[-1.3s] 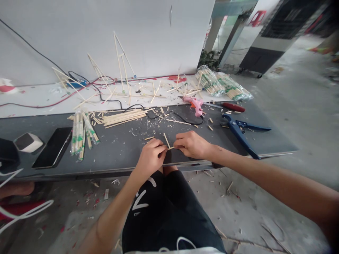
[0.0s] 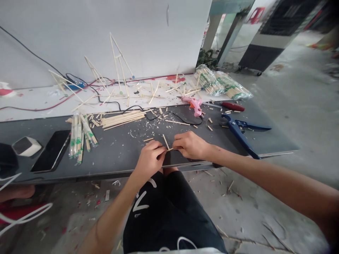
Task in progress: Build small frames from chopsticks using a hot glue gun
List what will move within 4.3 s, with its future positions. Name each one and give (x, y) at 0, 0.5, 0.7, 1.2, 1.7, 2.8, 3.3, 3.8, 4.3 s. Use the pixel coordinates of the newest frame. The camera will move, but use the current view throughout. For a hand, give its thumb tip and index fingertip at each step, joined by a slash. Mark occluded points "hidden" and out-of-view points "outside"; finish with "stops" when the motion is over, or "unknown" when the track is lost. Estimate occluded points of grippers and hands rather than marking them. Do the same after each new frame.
pink hot glue gun: (194, 104) (194, 104) (194, 104) (194, 104) (194, 104) (194, 104) (194, 104) (194, 103) (240, 79)
left hand: (164, 149)/(169, 153) (164, 149)/(169, 153) (164, 149)/(169, 153) (164, 149)/(169, 153) (164, 149)/(168, 153) (164, 150)/(168, 154) (151, 145)/(154, 144) (148, 144)/(150, 147) (142, 140)/(144, 140)
right hand: (180, 146)/(178, 153) (179, 146)/(179, 153) (179, 146)/(179, 152) (179, 146)/(178, 152) (180, 147)/(179, 152) (181, 147)/(179, 153) (190, 122)/(188, 124) (196, 109)/(198, 116) (215, 96)/(216, 98)

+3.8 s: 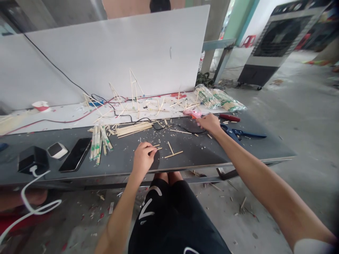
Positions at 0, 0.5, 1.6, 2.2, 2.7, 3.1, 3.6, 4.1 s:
pink hot glue gun: (195, 115) (224, 97) (187, 131) (186, 138) (187, 142) stops
short chopstick piece: (159, 149) (159, 149) (159, 149) (155, 147) (162, 142) stops
left hand: (155, 148)/(157, 151) (151, 144)/(153, 145) stops
right hand: (196, 120)/(199, 126) (208, 109)/(210, 111) (177, 137)/(182, 139) (177, 146)/(180, 146) (179, 147)/(178, 144) (182, 148)/(185, 150) stops

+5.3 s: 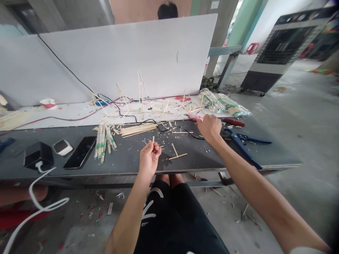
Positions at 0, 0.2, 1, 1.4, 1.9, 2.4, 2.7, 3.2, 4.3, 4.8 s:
short chopstick piece: (153, 141) (159, 139) (184, 140) (180, 147) (179, 149) (180, 149) (180, 148) (179, 148) (179, 152) (179, 152)
left hand: (153, 140)/(156, 145) (160, 140)/(164, 146) (159, 147)/(165, 149) (160, 146)/(164, 148) (163, 148)/(166, 152) (180, 148)/(181, 149) (181, 148)/(182, 151) (181, 146)/(181, 150) (165, 148)/(167, 151) (166, 148)/(167, 150)
right hand: (199, 119)/(202, 121) (180, 137)/(178, 136) (186, 145)/(186, 143) (183, 146)/(183, 144) (183, 147)/(181, 146) (185, 148)/(181, 146) (186, 148)/(182, 150) (182, 146)/(181, 147) (180, 150)/(179, 153) (180, 150)/(179, 153)

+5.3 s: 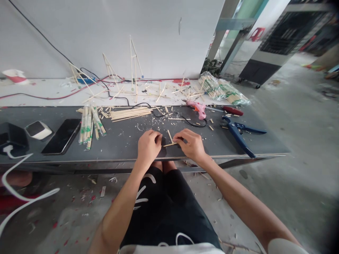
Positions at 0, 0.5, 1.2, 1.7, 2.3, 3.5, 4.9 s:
left hand: (160, 135)/(162, 137) (160, 135)/(162, 138) (160, 135)/(162, 138) (160, 136)/(162, 138) (160, 136)/(162, 138) (165, 140)/(167, 141) (164, 140)/(167, 142)

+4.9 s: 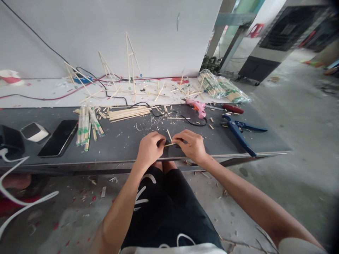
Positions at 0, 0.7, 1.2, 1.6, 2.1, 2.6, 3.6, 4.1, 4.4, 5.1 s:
right hand: (174, 138)/(172, 140) (179, 140)/(177, 142) (179, 140)/(177, 143) (180, 139)/(177, 144) (179, 140)/(177, 144) (179, 140)/(177, 144) (179, 136)/(173, 133) (177, 139)/(170, 140) stops

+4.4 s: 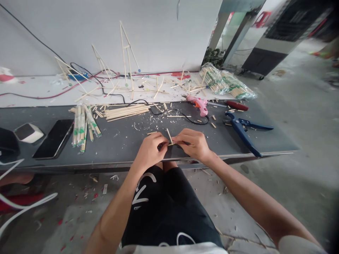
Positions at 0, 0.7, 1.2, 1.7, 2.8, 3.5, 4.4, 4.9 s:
T-shaped chopstick frame: (172, 143) (172, 143) (172, 142) (172, 143) (172, 138) (174, 136) (176, 140) (176, 140)
short chopstick piece: (172, 140) (173, 141) (172, 141) (174, 141) (175, 135) (174, 131) (176, 135) (175, 135)
left hand: (166, 143)/(170, 146) (166, 143)/(170, 146) (166, 143)/(170, 146) (167, 144)/(169, 146) (166, 143)/(168, 143) (166, 136)/(168, 134) (169, 141)/(173, 142) (169, 140)/(174, 143)
right hand: (179, 139)/(171, 142) (179, 139)/(171, 141) (176, 143)/(169, 139) (180, 136)/(176, 134) (182, 137)/(179, 141) (182, 139)/(180, 140) (181, 142)/(176, 135) (178, 145)/(172, 138)

